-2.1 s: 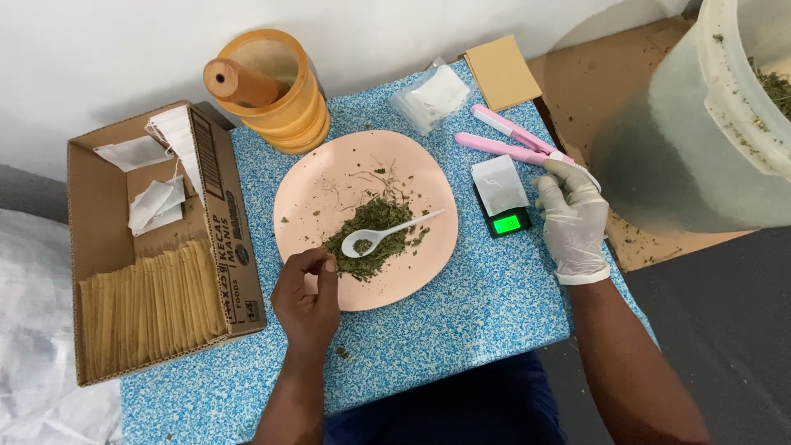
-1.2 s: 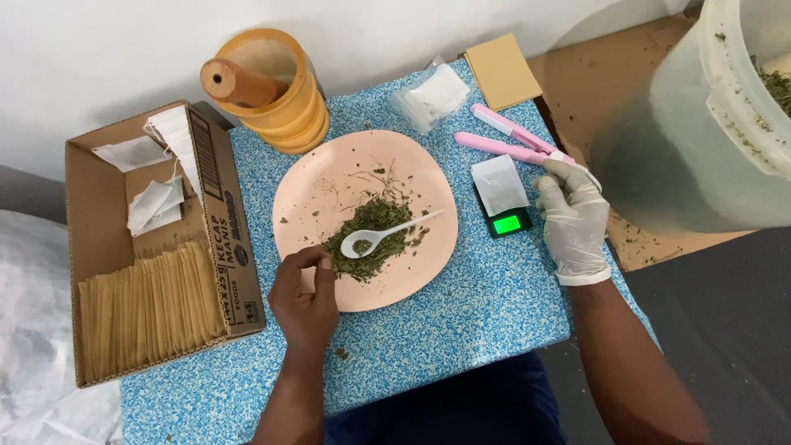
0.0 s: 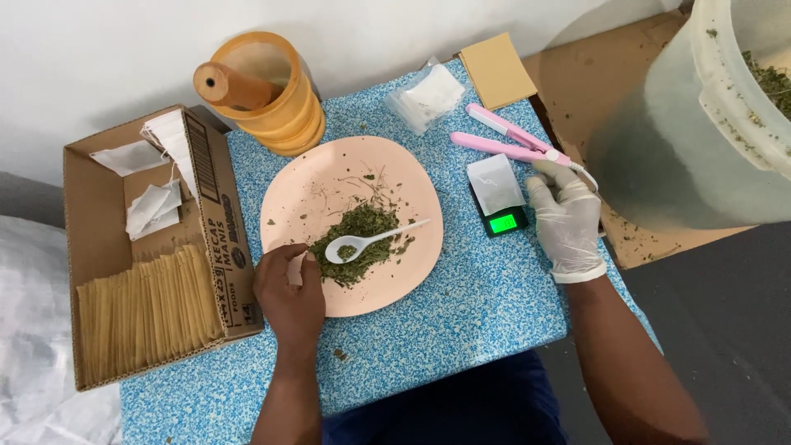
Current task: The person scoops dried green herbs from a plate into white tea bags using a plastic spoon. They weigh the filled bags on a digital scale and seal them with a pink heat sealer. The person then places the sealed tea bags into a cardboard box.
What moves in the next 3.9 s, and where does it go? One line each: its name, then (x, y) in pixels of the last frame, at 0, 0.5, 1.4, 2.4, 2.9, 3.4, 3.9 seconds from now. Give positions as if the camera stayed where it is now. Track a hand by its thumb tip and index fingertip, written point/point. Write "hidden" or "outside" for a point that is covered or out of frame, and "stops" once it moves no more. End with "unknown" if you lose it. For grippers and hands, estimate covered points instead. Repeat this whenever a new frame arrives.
white tea bag: (496, 183) (495, 183) (457, 186) (313, 225) (307, 228) (319, 228) (321, 230)
white plastic spoon: (362, 244) (362, 244) (362, 244) (366, 241) (358, 241) (341, 202) (335, 201)
left hand: (303, 257)/(306, 247) (309, 256)/(311, 246) (307, 261)/(301, 249) (295, 224)/(296, 218) (287, 226)/(294, 225) (303, 230)/(303, 225) (308, 231)/(306, 231)
right hand: (537, 177)/(540, 159) (514, 183)/(523, 168) (484, 195)/(495, 172) (393, 239)/(391, 228) (397, 235)/(396, 232) (386, 201)/(377, 194) (378, 194)/(369, 191)

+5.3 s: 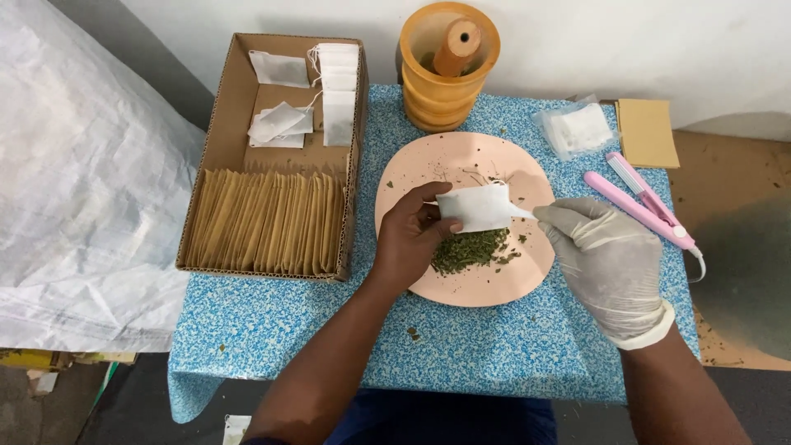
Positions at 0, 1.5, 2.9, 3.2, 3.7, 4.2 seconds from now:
white tea bag: (475, 208) (478, 212) (478, 220) (476, 215) (463, 196) (459, 199)
white plastic spoon: (517, 211) (518, 220) (515, 231) (522, 228) (525, 232) (491, 239)
left hand: (458, 225)/(449, 190) (460, 225)/(456, 199) (460, 222)/(455, 195) (454, 217)/(451, 192) (444, 211)/(432, 177) (451, 200)/(443, 189)
right hand: (543, 220)/(539, 208) (543, 233)/(536, 220) (531, 242)/(530, 233) (538, 242)/(541, 233) (556, 244)/(558, 237) (503, 235)/(514, 214)

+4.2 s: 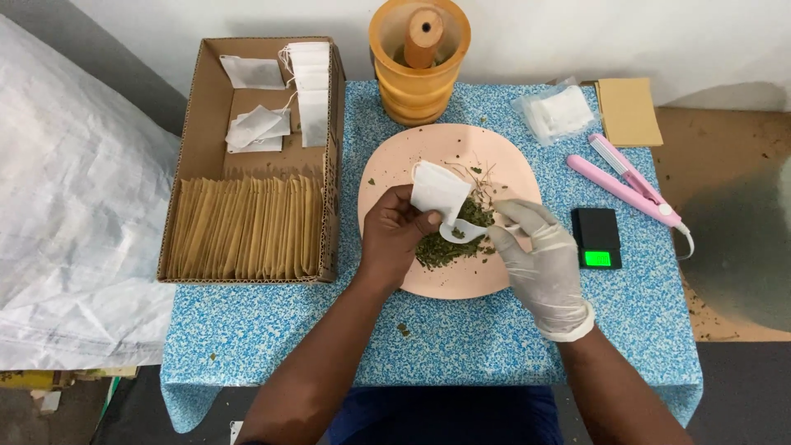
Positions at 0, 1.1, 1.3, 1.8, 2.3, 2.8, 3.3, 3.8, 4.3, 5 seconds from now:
white tea bag: (439, 193) (437, 205) (434, 204) (431, 207) (431, 208) (431, 207) (432, 208) (432, 207) (450, 218) (526, 256)
left hand: (430, 195)/(423, 184) (433, 208)/(435, 199) (430, 208)/(431, 198) (426, 210)/(428, 197) (426, 211)/(429, 197) (426, 212)/(429, 199) (427, 212)/(430, 199) (428, 213)/(431, 198) (449, 223)/(449, 208) (525, 260)/(524, 258)
right hand: (484, 227)/(494, 204) (643, 237)/(627, 214) (628, 240)/(621, 211) (620, 237)/(603, 226) (619, 237)/(603, 228) (699, 235)/(665, 225) (637, 272)/(626, 253) (640, 276)/(624, 255) (646, 267)/(648, 247) (537, 279)/(548, 252)

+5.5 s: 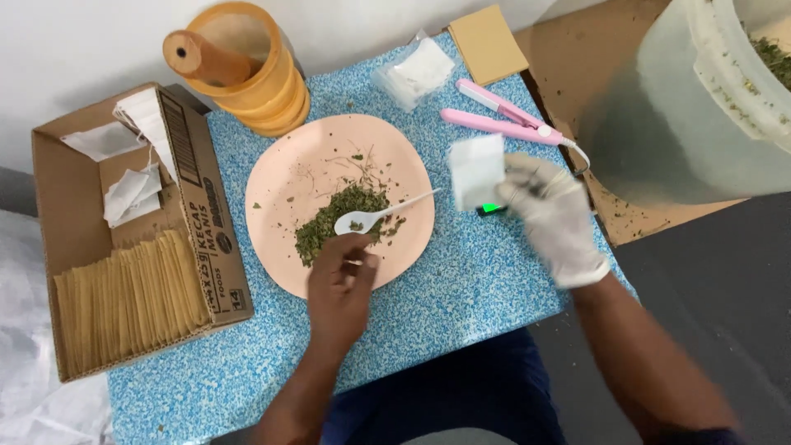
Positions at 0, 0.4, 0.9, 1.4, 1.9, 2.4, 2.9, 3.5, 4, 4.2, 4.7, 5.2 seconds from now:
white tea bag: (477, 172) (490, 165) (486, 170) (487, 169) (487, 169) (487, 169) (487, 169) (487, 169) (487, 169) (487, 169) (483, 172) (454, 168)
left hand: (370, 257)/(368, 240) (315, 266)/(313, 253) (312, 266)/(315, 259) (312, 264)/(315, 255) (318, 262)/(319, 252) (318, 260)/(319, 249) (317, 260)/(321, 251) (317, 259)/(319, 249) (318, 261)/(319, 250) (322, 263)/(315, 249) (321, 266)/(317, 250) (312, 266)/(315, 255)
right hand: (493, 187)/(499, 156) (505, 170)/(511, 139) (501, 177)/(511, 146) (524, 159)/(526, 144) (524, 163)/(525, 148) (523, 161)/(525, 146) (523, 161)/(524, 145) (522, 162)/(524, 147) (521, 160)/(522, 144) (514, 151)/(509, 129) (491, 143)/(496, 119) (452, 148)/(452, 114)

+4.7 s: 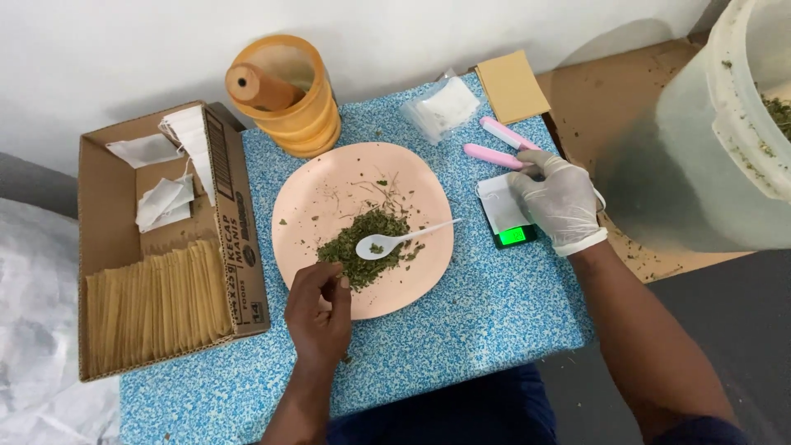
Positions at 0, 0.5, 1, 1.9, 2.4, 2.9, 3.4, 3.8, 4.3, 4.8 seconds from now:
white tea bag: (502, 203) (480, 200) (383, 263) (351, 209) (344, 210) (350, 216) (353, 231) (360, 232) stops
pink heat sealer: (510, 148) (510, 148) (510, 148) (513, 149) (515, 136) (409, 189) (389, 208) stops
left hand: (342, 282)/(340, 267) (335, 282)/(339, 272) (376, 261)/(397, 218) (343, 215)/(340, 204) (330, 210)/(335, 200) (336, 211)/(346, 209) (339, 215)/(348, 215) (344, 218)/(353, 217) stops
right hand: (512, 176)/(518, 154) (479, 180)/(481, 149) (384, 245)/(387, 223) (520, 165)/(534, 142) (529, 159)/(534, 141) (412, 226)/(427, 170) (391, 231)/(408, 192) (395, 227)/(407, 195) stops

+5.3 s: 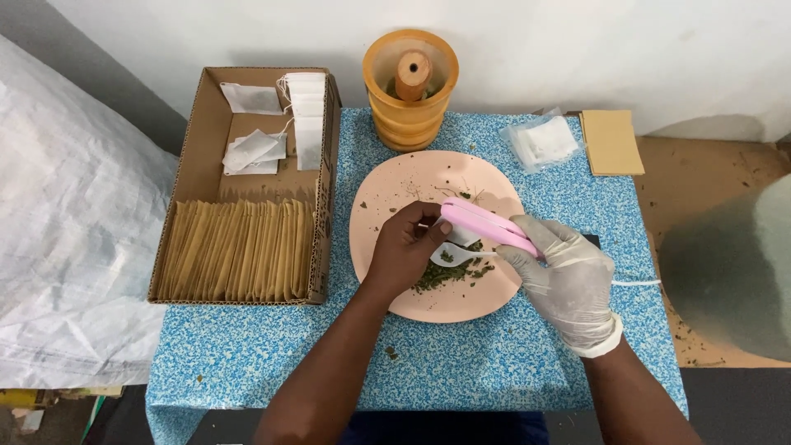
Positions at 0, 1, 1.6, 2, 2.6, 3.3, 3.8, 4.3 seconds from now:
left hand: (447, 218)/(449, 212) (426, 206)/(435, 204) (429, 208)/(439, 205) (429, 209)/(441, 206) (431, 209)/(441, 206) (438, 213)/(449, 210) (440, 217)/(444, 215) (440, 219)/(446, 217)

